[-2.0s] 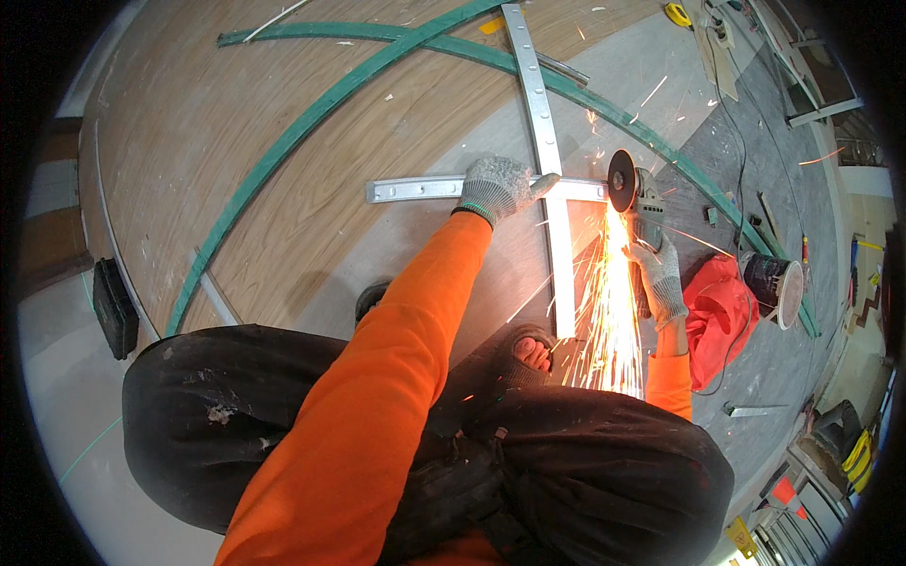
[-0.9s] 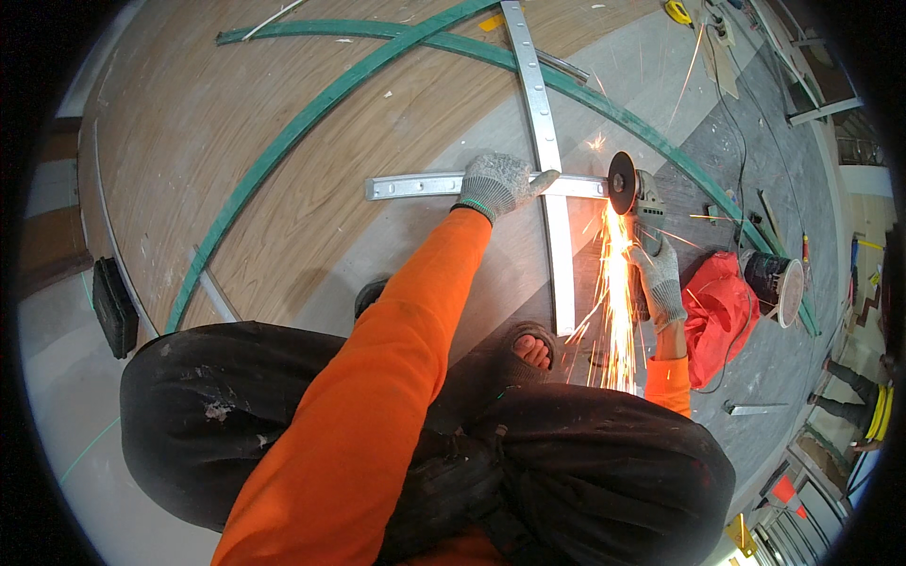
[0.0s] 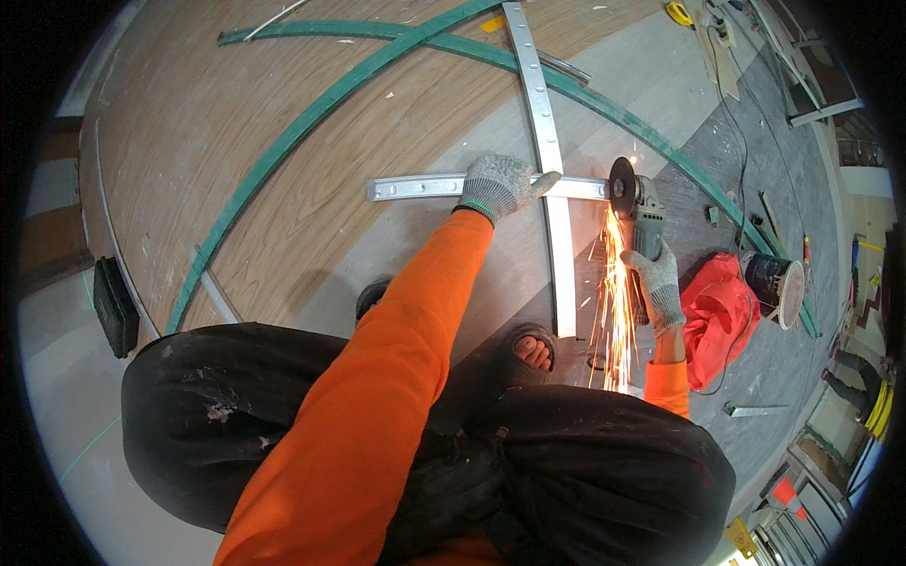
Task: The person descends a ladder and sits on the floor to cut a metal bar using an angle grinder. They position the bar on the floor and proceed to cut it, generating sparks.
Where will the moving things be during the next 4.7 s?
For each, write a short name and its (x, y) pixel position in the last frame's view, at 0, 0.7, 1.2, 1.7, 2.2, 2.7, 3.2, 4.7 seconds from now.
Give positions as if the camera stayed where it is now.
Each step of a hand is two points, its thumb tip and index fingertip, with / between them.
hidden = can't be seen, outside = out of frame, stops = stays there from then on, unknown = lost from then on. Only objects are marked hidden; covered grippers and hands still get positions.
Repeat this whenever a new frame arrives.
green angle grinder: (647, 232) (657, 228) (681, 256) (669, 260) (651, 254) (643, 244) stops
short silver metal bar: (488, 185) (492, 185) (503, 187) (503, 198) (498, 200) stops
left hand: (557, 177)/(516, 183) (557, 181)/(517, 186) (555, 199)/(516, 181) (554, 213)/(533, 178) (560, 214)/(533, 195) (565, 211)/(529, 198) (567, 211)/(528, 198) (556, 213)/(534, 199)
right hand: (626, 254)/(632, 241) (638, 249)/(646, 239) (660, 266)/(663, 262) (648, 273)/(653, 267) (629, 274)/(639, 259) (620, 265)/(632, 248) (620, 264)/(633, 245) (624, 261)/(635, 241)

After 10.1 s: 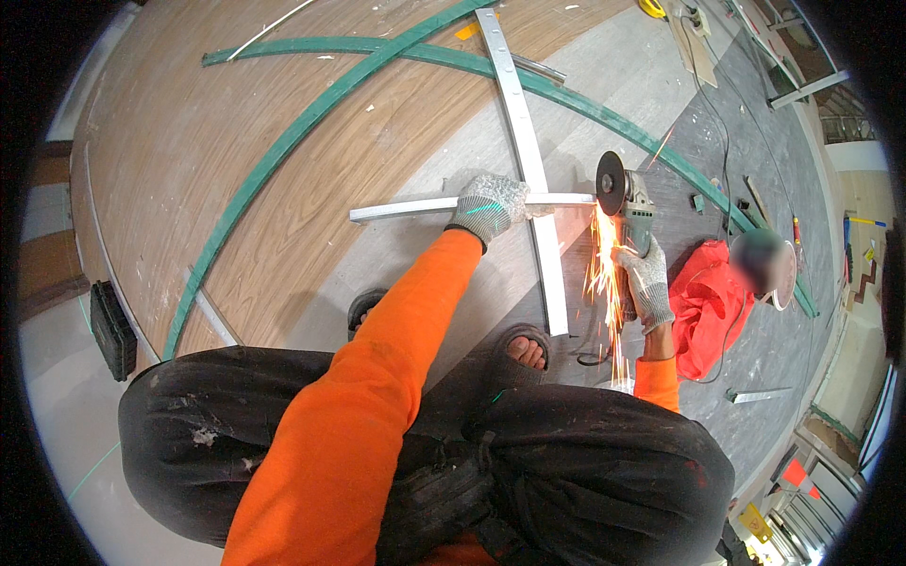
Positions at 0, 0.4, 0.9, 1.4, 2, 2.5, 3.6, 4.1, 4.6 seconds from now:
left hand: (546, 214)/(515, 198) (546, 213)/(516, 199) (541, 212)/(515, 199) (525, 206)/(516, 199) (544, 213)/(515, 197) (548, 214)/(515, 198) (538, 194)/(526, 171) (540, 205)/(523, 184) (532, 208)/(515, 189)
right hand: (612, 251)/(621, 231) (613, 251)/(621, 233) (614, 254)/(622, 234) (613, 253)/(622, 236) (616, 253)/(623, 235) (613, 254)/(621, 236) (622, 257)/(630, 248) stops

